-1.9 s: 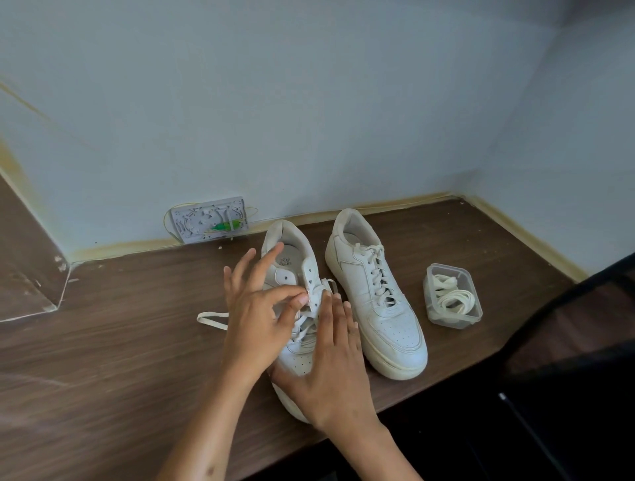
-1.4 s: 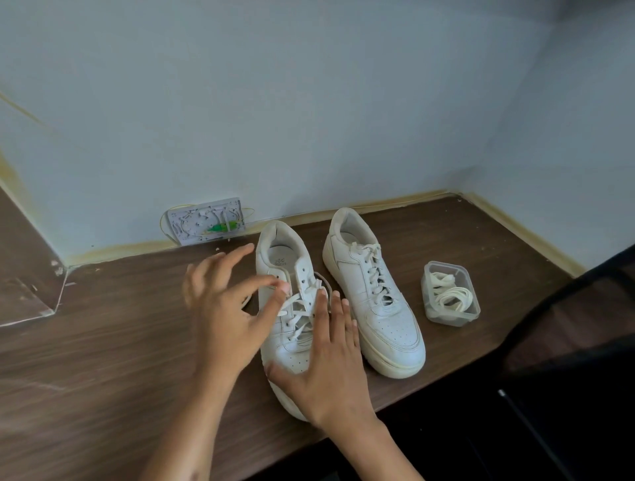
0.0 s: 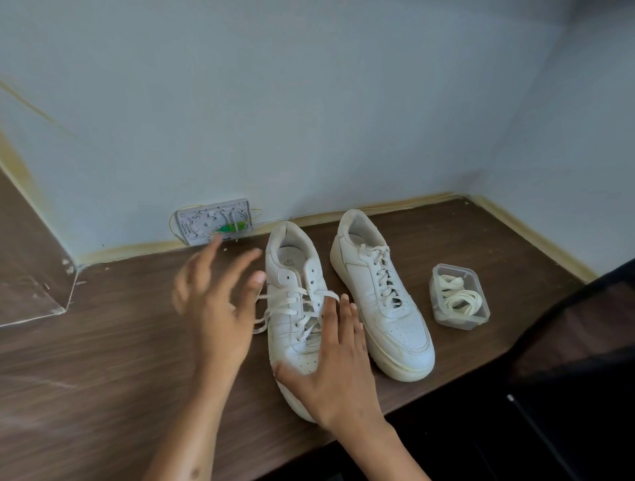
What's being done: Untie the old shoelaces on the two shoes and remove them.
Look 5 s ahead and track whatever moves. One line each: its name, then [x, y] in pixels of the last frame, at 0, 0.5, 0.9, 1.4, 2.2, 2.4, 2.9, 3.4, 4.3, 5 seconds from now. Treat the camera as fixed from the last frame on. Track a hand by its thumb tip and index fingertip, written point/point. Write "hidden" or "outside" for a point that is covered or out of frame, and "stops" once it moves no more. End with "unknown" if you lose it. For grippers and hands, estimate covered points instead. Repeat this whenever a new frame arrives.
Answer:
white shoelace: [294, 307] [265, 313] [291, 315] [251, 314] [291, 304] [289, 305] [278, 304] [324, 289] [292, 310] [335, 288]
left hand: [264, 271]/[256, 252] [222, 268]/[219, 267] [248, 290]/[248, 271] [301, 319]/[280, 297] [309, 322]/[266, 282] [310, 322]/[266, 286] [301, 318]/[269, 298] [305, 323]/[259, 290] stops
right hand: [277, 357]/[336, 287] [276, 355]/[339, 284] [278, 345]/[333, 285] [310, 303]/[303, 292] [359, 278]/[352, 281] [322, 279]/[320, 270] [310, 296]/[309, 289] [366, 272]/[354, 269] [305, 298]/[309, 282] [373, 286]/[367, 256]

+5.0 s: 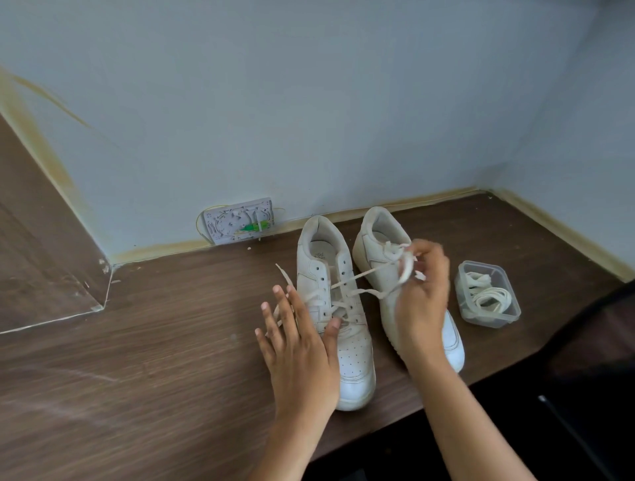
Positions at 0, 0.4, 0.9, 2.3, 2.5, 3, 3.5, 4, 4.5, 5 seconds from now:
white shoelace: [363, 286] [345, 299] [335, 304] [358, 299] [337, 311] [351, 301] [356, 297] [340, 308] [352, 294] [372, 294]
right hand: [400, 284]/[395, 254] [361, 259]/[347, 252] [338, 290]/[339, 292] [389, 274]/[392, 244] [330, 306]/[327, 302] [377, 272]/[370, 270] [377, 284]/[373, 280] [340, 305]/[335, 302] [344, 299]/[336, 290] [425, 266]/[417, 263]

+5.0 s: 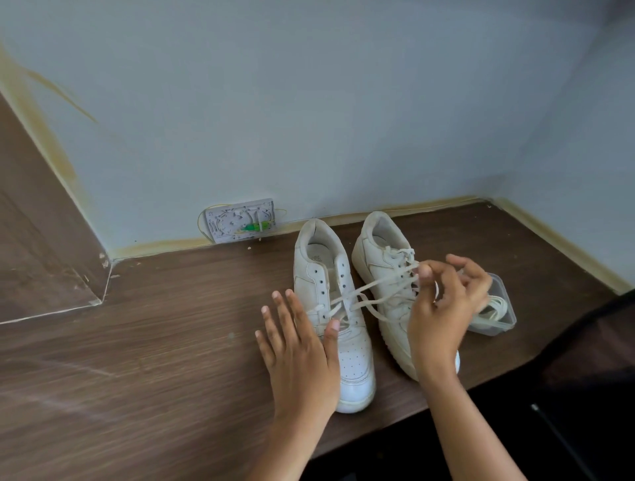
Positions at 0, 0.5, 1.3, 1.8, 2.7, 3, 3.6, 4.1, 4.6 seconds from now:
white shoelace: [370, 298] [339, 312] [365, 306] [349, 313] [345, 309] [356, 308] [346, 307] [308, 314] [331, 322]
left hand: [331, 325]/[281, 291] [335, 323]/[287, 292] [338, 306]/[342, 305] [327, 298]/[319, 307] [296, 296]/[294, 284] [334, 307]/[331, 304] [304, 284]/[304, 273] [222, 269]/[224, 265] [314, 283]/[315, 276]
right hand: [424, 272]/[416, 268] [343, 304]/[337, 303] [333, 344]/[354, 315] [306, 355]/[356, 304] [311, 353]/[361, 319] [311, 351]/[359, 317] [309, 353]/[358, 305] stops

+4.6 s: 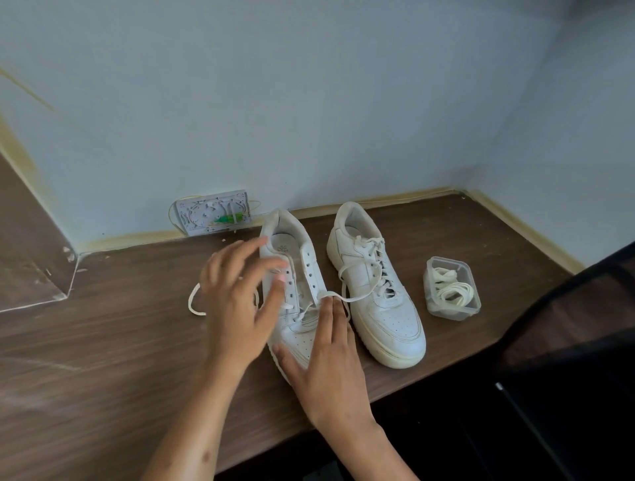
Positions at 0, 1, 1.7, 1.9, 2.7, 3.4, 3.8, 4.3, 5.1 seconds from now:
white shoelace: [301, 310] [310, 299] [286, 304] [307, 300] [299, 307] [264, 311] [271, 298] [237, 287] [246, 292]
left hand: [281, 272]/[284, 265] [309, 298]/[307, 299] [278, 276]/[281, 270] [303, 297]/[304, 299] [297, 302]/[302, 298] [244, 278]/[245, 272] [269, 280]/[275, 275] [270, 311]/[249, 274] [277, 320]/[243, 280]
right hand: [276, 339]/[328, 290] [278, 337]/[328, 288] [274, 337]/[326, 289] [275, 337]/[327, 287] [275, 336]/[325, 288] [279, 332]/[332, 285] [290, 321]/[317, 295] [294, 304]/[293, 296] [291, 305]/[287, 304]

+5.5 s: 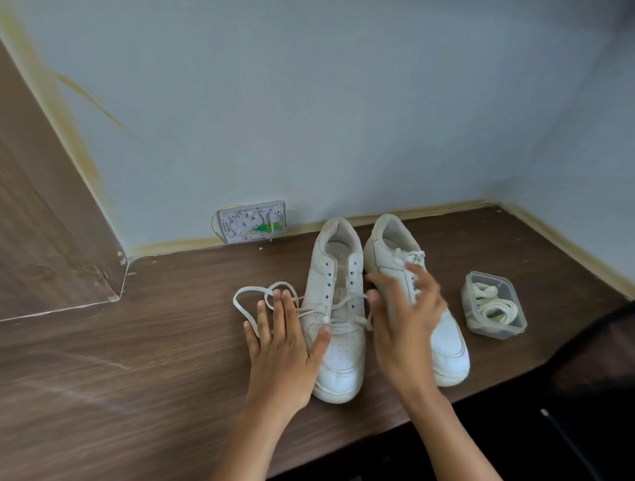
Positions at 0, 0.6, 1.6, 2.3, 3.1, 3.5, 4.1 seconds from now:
white shoelace: [317, 310] [348, 308] [372, 298] [381, 329] [378, 304] [444, 308] [464, 329]
left hand: [326, 321]/[282, 288] [324, 327]/[281, 287] [333, 328]/[311, 274] [326, 324]/[306, 272] [311, 308]/[262, 275] [313, 309]/[266, 274] [313, 309]/[269, 274]
right hand: [371, 294]/[368, 279] [434, 278]/[436, 275] [340, 308]/[336, 294] [418, 285]/[412, 275] [442, 286]/[450, 279] [357, 310]/[355, 314] [341, 314]/[350, 316]

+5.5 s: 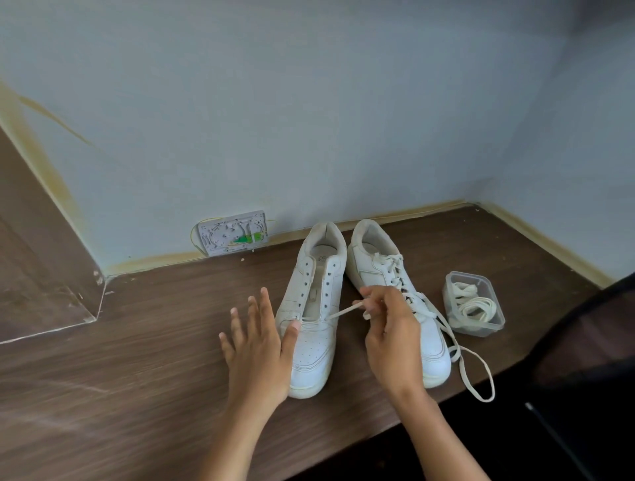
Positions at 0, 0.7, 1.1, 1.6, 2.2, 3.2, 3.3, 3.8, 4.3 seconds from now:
white shoelace: [446, 332] [445, 332] [454, 342] [451, 335] [393, 315] [431, 322] [437, 323] [444, 284] [445, 316]
left hand: [291, 317]/[257, 284] [292, 316]/[263, 284] [300, 311]/[287, 283] [336, 307]/[342, 307] [337, 309]/[338, 305] [427, 283]/[438, 275] [433, 280]/[440, 268] [260, 196]/[284, 202] [373, 248]/[364, 212]
right hand: [373, 309]/[361, 297] [353, 308]/[344, 313] [391, 289]/[393, 296] [339, 312]/[358, 310] [425, 296]/[418, 280] [422, 287]/[437, 270] [429, 280]/[440, 263] [475, 260]/[450, 303] [419, 266]/[403, 276]

